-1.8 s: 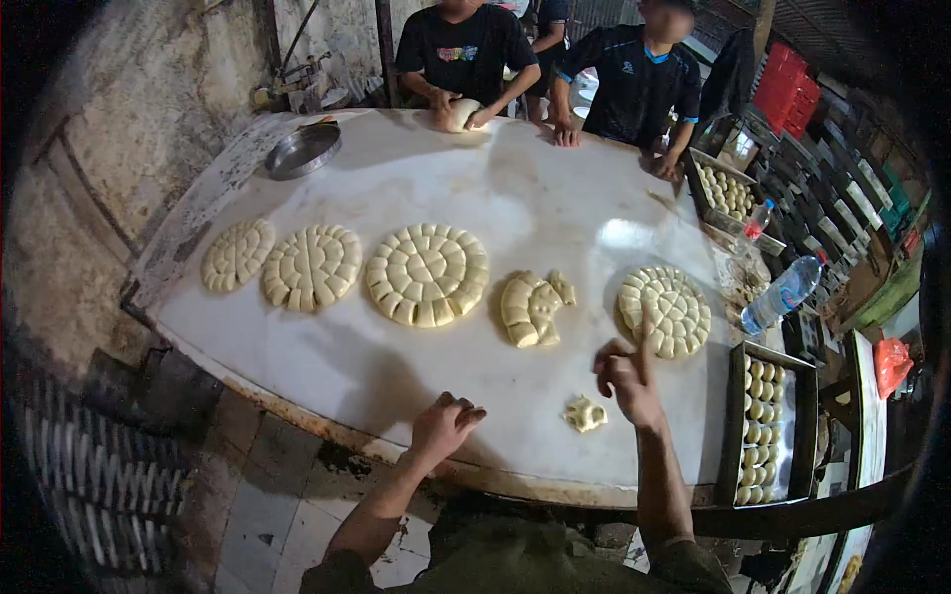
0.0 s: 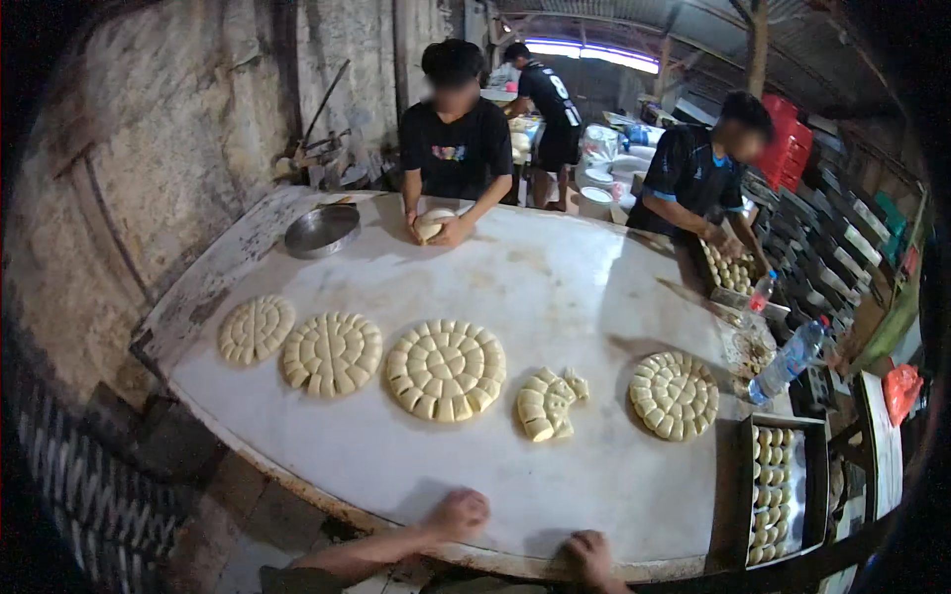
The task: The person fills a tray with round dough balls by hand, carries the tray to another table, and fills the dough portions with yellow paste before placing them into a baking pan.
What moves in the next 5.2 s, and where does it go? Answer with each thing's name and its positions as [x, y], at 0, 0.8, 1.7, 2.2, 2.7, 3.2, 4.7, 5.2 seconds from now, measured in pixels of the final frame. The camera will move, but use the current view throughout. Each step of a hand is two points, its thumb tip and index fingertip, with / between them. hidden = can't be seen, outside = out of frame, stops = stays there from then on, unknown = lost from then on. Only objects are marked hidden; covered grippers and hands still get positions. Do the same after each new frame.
dough ball: hidden hidden hidden hidden hidden [556, 400] [629, 503] hidden
dough ball: hidden hidden hidden hidden hidden [540, 374] [478, 494] hidden
left hand: [487, 510]/[484, 505] [474, 457]/[469, 454] [814, 432]/[822, 416] [767, 454]/[771, 442] [523, 511]/[513, 500] [548, 385]/[549, 378] [484, 483]/[468, 475] [505, 471]/[494, 465]
right hand: [572, 539]/[571, 532] [591, 566]/[591, 553] [824, 484]/[830, 479] [756, 525]/[755, 519] [599, 421]/[595, 400] [543, 400]/[557, 410] [642, 479]/[649, 477] [608, 483]/[613, 479]

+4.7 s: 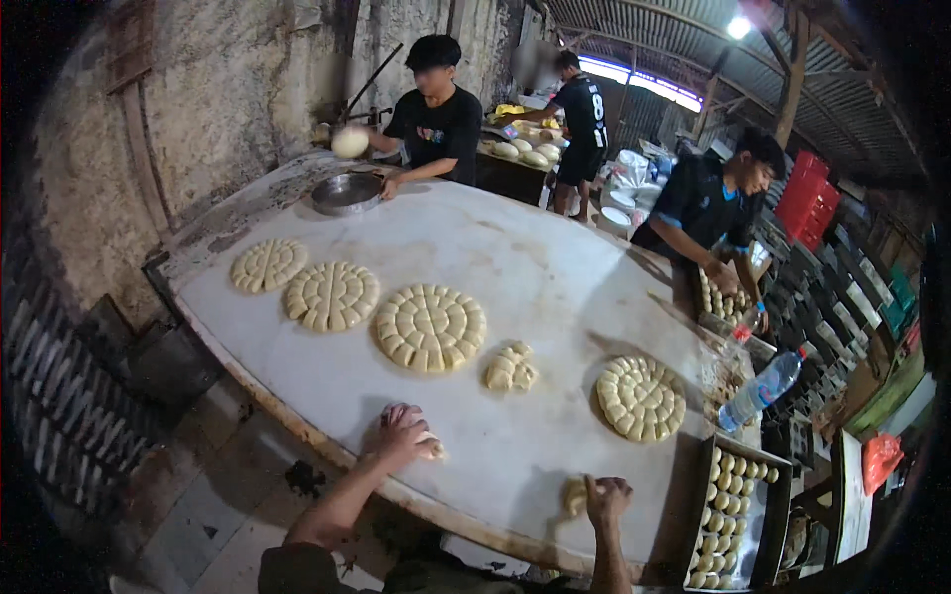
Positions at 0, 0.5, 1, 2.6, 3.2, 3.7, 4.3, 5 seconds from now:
dough ball: [575, 495] hidden hidden hidden hidden hidden [754, 489] [757, 484]
dough ball: [431, 445] hidden hidden hidden hidden hidden [621, 468] [764, 492]
left hand: [439, 436]/[427, 426] [462, 433]/[453, 426] [492, 457]/[489, 452] [495, 443]/[492, 435] [473, 420]/[470, 413] [478, 441]/[481, 431] [625, 463]/[625, 460] [717, 490]/[721, 482]
right hand: [592, 472]/[600, 473] [559, 472]/[565, 470] [534, 475]/[540, 473] [553, 472]/[545, 470] [560, 471]/[563, 464] [524, 501]/[534, 483] [756, 485]/[761, 488] [707, 543]/[706, 541]

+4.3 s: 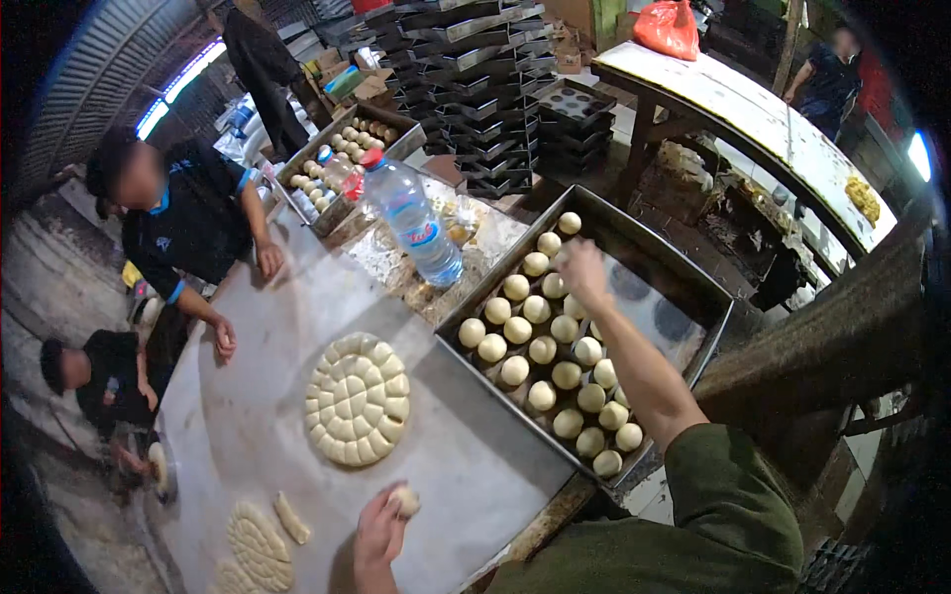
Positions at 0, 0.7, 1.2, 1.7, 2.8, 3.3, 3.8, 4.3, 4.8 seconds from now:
dough ball: [404, 502] [576, 253] stops
dough ball: hidden hidden hidden [323, 503] outside hidden hidden hidden hidden
left hand: [399, 497]/[403, 480] [505, 380]/[497, 370] outside/[352, 592] [293, 493]/[293, 489] outside [343, 586]/[336, 584] [353, 575]/[346, 572] outside/[367, 593] [336, 582]/[332, 584]
right hand: [558, 259]/[569, 247] [563, 456]/[561, 449] [345, 505]/[346, 494] [316, 532]/[326, 523] [424, 538]/[419, 528] [428, 530]/[419, 522] [394, 530]/[391, 523] [423, 574]/[419, 568] [433, 562]/[423, 552]

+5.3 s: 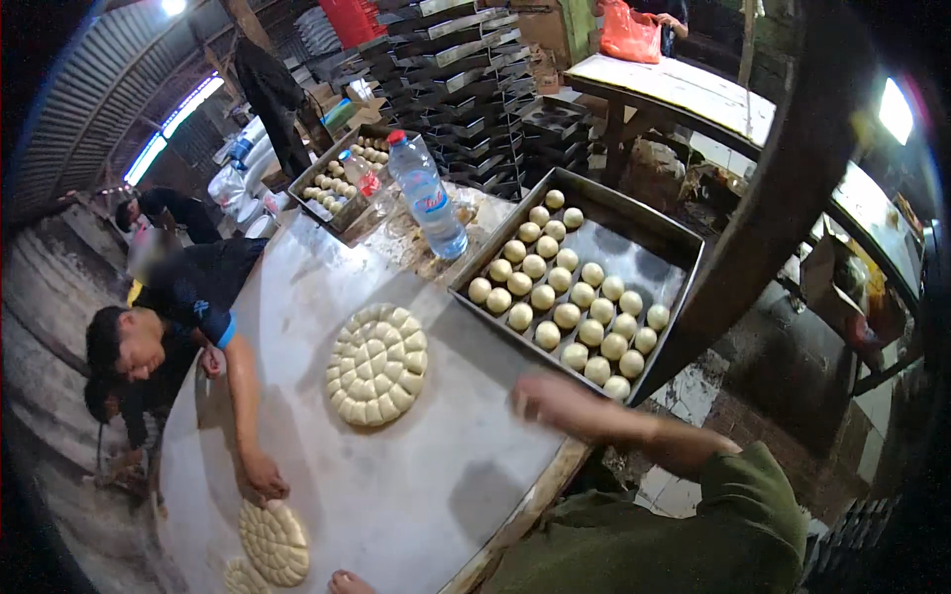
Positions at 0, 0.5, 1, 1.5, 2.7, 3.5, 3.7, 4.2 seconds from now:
dough ball: hidden [498, 343] [598, 229] stops
left hand: [350, 571]/[348, 571] [507, 334]/[502, 319] [561, 296]/[546, 281] [401, 488]/[393, 485] [423, 537]/[436, 529] [393, 580]/[388, 580] [365, 553]/[360, 555] [384, 582]/[378, 581]
right hand: [530, 412]/[528, 407] [597, 254]/[603, 236] [602, 366]/[599, 350] [471, 467]/[464, 457] [439, 550]/[431, 529] [448, 540]/[443, 528] [405, 515]/[405, 502] [462, 523]/[455, 512]

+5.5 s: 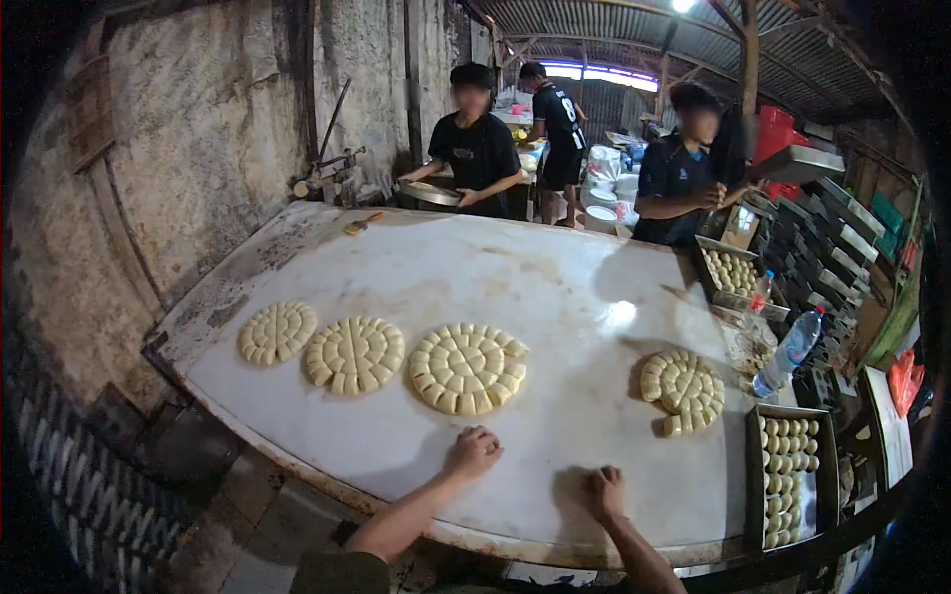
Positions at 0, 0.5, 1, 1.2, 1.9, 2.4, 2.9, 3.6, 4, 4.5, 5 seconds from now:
dough ball: hidden [613, 554] [744, 550] [813, 498] [810, 490] stops
dough ball: hidden hidden [671, 509] [699, 509] [819, 476] [815, 491] stops
dough ball: hidden hidden hidden hidden hidden hidden hidden [679, 492] [770, 529] hidden hidden
dough ball: hidden hidden hidden hidden hidden hidden [660, 429] [665, 499] [471, 532] [477, 497] [480, 472]
left hand: [501, 453]/[495, 448] [488, 470]/[481, 462] [681, 498]/[683, 494] [711, 502]/[710, 499] [818, 480]/[825, 467] [739, 530]/[741, 518] [657, 435]/[652, 425] [675, 487]/[674, 483] [488, 513]/[489, 513] [583, 481]/[575, 481] [488, 480]/[488, 476]
right hand: [583, 483]/[591, 475] [609, 553]/[608, 544] [747, 552]/[745, 541] [817, 490]/[819, 485] [804, 519]/[813, 520] [757, 578]/[759, 573] [667, 523]/[680, 509] [693, 482]/[689, 477] [771, 537]/[764, 525] [599, 487]/[599, 481] [589, 530]/[591, 519]

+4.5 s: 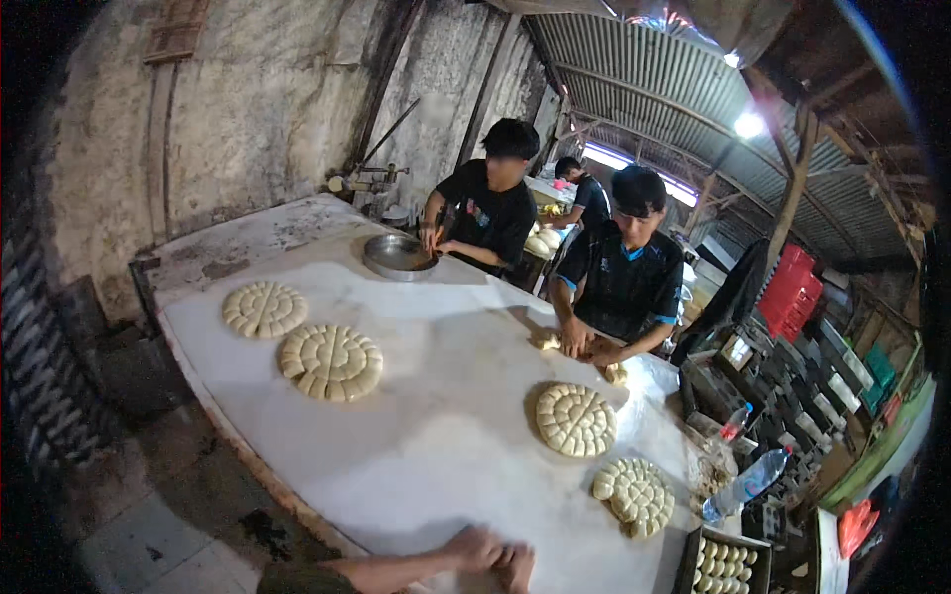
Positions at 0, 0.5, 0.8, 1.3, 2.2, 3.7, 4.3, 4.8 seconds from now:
dough ball: hidden hidden hidden hidden [757, 580] outside stops
dough ball: [383, 540] [391, 515] hidden hidden hidden outside stops
dough ball: hidden hidden hidden hidden hidden [572, 555] [589, 572] hidden
dough ball: hidden hidden hidden hidden hidden hidden [436, 591] [386, 561]
left hand: [492, 548]/[484, 546] [398, 526]/[399, 522] [416, 519]/[415, 518] [423, 496]/[422, 487] [374, 489]/[373, 483] [514, 562]/[505, 541] [451, 590]/[442, 576] [398, 559]/[391, 550]
right hand: [508, 556]/[509, 550] outside/[494, 585] [486, 579]/[488, 573] [520, 559]/[520, 554] [739, 583]/[748, 581] [578, 542]/[584, 551] [576, 565]/[581, 562] outside/[509, 593]

